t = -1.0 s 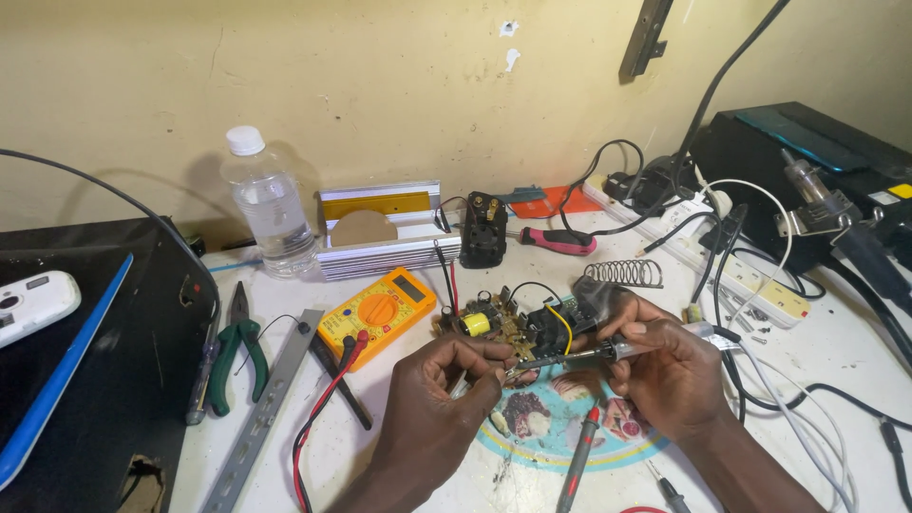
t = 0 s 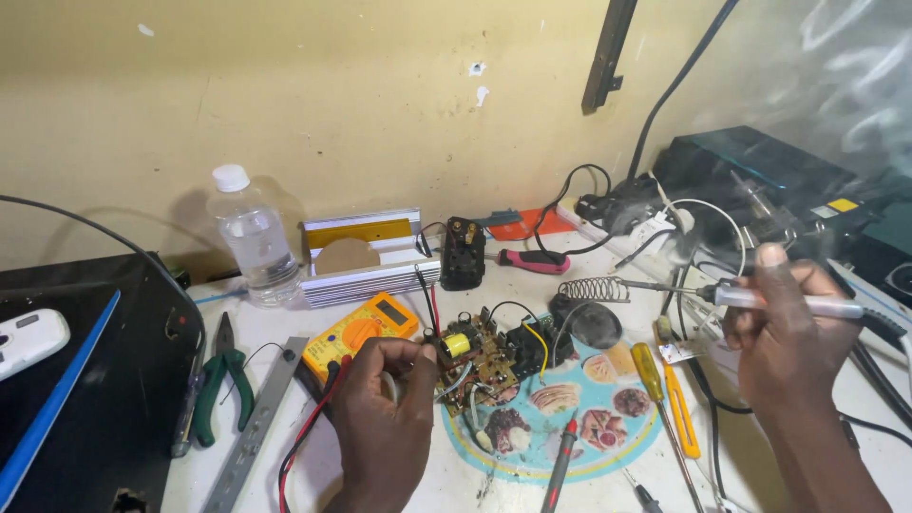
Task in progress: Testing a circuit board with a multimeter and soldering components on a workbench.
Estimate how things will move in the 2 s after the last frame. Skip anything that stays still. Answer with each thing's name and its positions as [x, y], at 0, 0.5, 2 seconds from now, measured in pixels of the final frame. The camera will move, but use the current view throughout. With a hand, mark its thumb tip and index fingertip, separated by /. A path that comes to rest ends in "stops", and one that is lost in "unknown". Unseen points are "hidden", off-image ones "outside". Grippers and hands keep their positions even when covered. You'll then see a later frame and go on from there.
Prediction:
soldering iron: [748, 298] [713, 300] [670, 312]
spool of solder wire: [393, 385] hidden [387, 414]
left hand: [427, 351]/[423, 364] [409, 395]/[428, 360] [542, 478]/[536, 451]
right hand: [770, 249]/[769, 296] [706, 261]/[707, 297] [603, 410]/[602, 415]

